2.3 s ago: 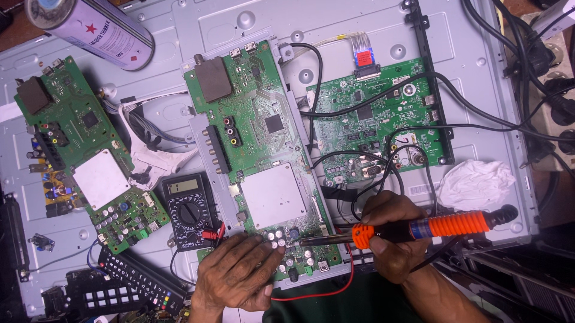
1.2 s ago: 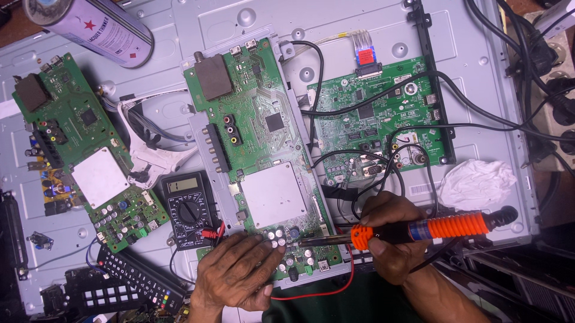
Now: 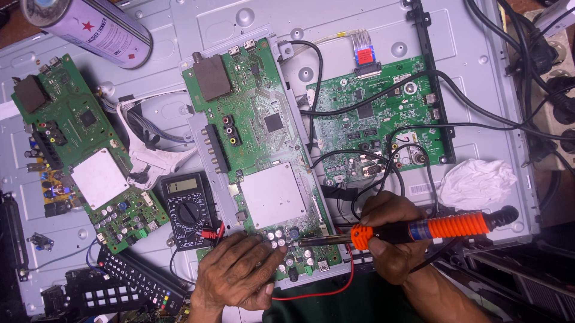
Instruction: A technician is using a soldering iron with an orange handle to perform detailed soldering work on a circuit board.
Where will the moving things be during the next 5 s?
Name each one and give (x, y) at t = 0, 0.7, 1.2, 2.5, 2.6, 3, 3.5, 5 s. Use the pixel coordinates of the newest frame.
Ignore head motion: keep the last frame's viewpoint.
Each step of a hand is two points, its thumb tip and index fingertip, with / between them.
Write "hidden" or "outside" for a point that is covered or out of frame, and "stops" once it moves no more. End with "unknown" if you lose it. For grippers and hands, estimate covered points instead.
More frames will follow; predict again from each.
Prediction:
orange-handled soldering iron: (401, 232) (401, 232) (401, 232) (406, 232) (406, 232) (409, 233) (408, 233) (434, 234)
left hand: (268, 286)/(285, 250) (269, 286)/(284, 250) (268, 287)/(285, 250) (268, 285)/(285, 250) (268, 285)/(285, 250) (264, 288)/(282, 250) (262, 288)/(280, 253) (263, 251)/(271, 209)
right hand: (373, 238)/(369, 224) (373, 240)/(369, 224) (373, 240)/(370, 224) (377, 243)/(374, 226) (378, 242)/(374, 225) (381, 241)/(377, 223) (379, 243)/(377, 223) (409, 242)/(406, 223)

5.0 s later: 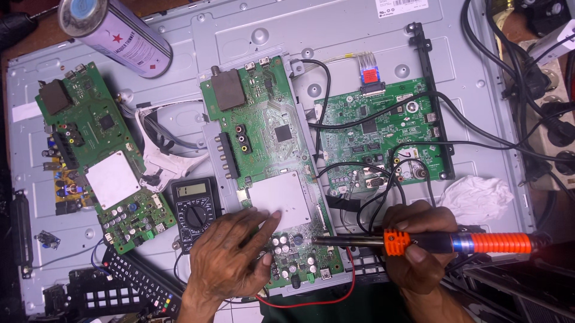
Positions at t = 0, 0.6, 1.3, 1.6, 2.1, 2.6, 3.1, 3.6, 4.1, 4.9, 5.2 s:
orange-handled soldering iron: (433, 242) (430, 241) (442, 243) (442, 242) (436, 243) (441, 245) (444, 244) stops
left hand: (270, 253)/(279, 214) (261, 248)/(269, 220) (282, 214)/(287, 206) (204, 226)/(219, 218) (223, 221)/(217, 211) (284, 216)/(284, 208) (283, 212)/(280, 209) (278, 244)/(274, 252) (289, 258)/(287, 253) (287, 262)/(286, 252) (291, 260)/(288, 251)
right hand: (410, 249)/(407, 231) (406, 248)/(404, 229) (421, 250)/(415, 231) (422, 248)/(417, 231) (418, 251)/(410, 231) (422, 251)/(416, 233) (427, 252)/(420, 231) stops

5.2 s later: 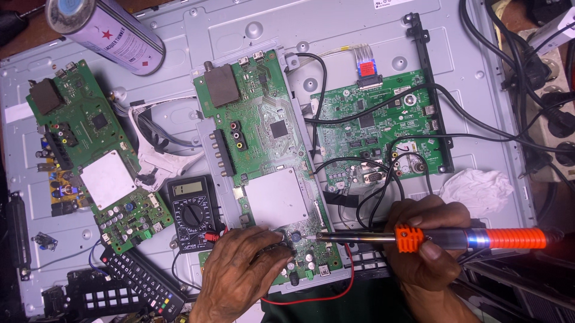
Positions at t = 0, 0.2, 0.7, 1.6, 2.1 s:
orange-handled soldering iron: (444, 239) (442, 239) (428, 240) (407, 255) (418, 259)
left hand: (288, 257)/(285, 249) (289, 257)/(282, 250) (288, 259)/(278, 249) (281, 264)/(269, 258) (275, 274)/(273, 272)
right hand: (425, 247)/(419, 226) (424, 246)/(419, 226) (405, 246)/(404, 229) (381, 258)/(385, 239) (393, 262)/(398, 242)

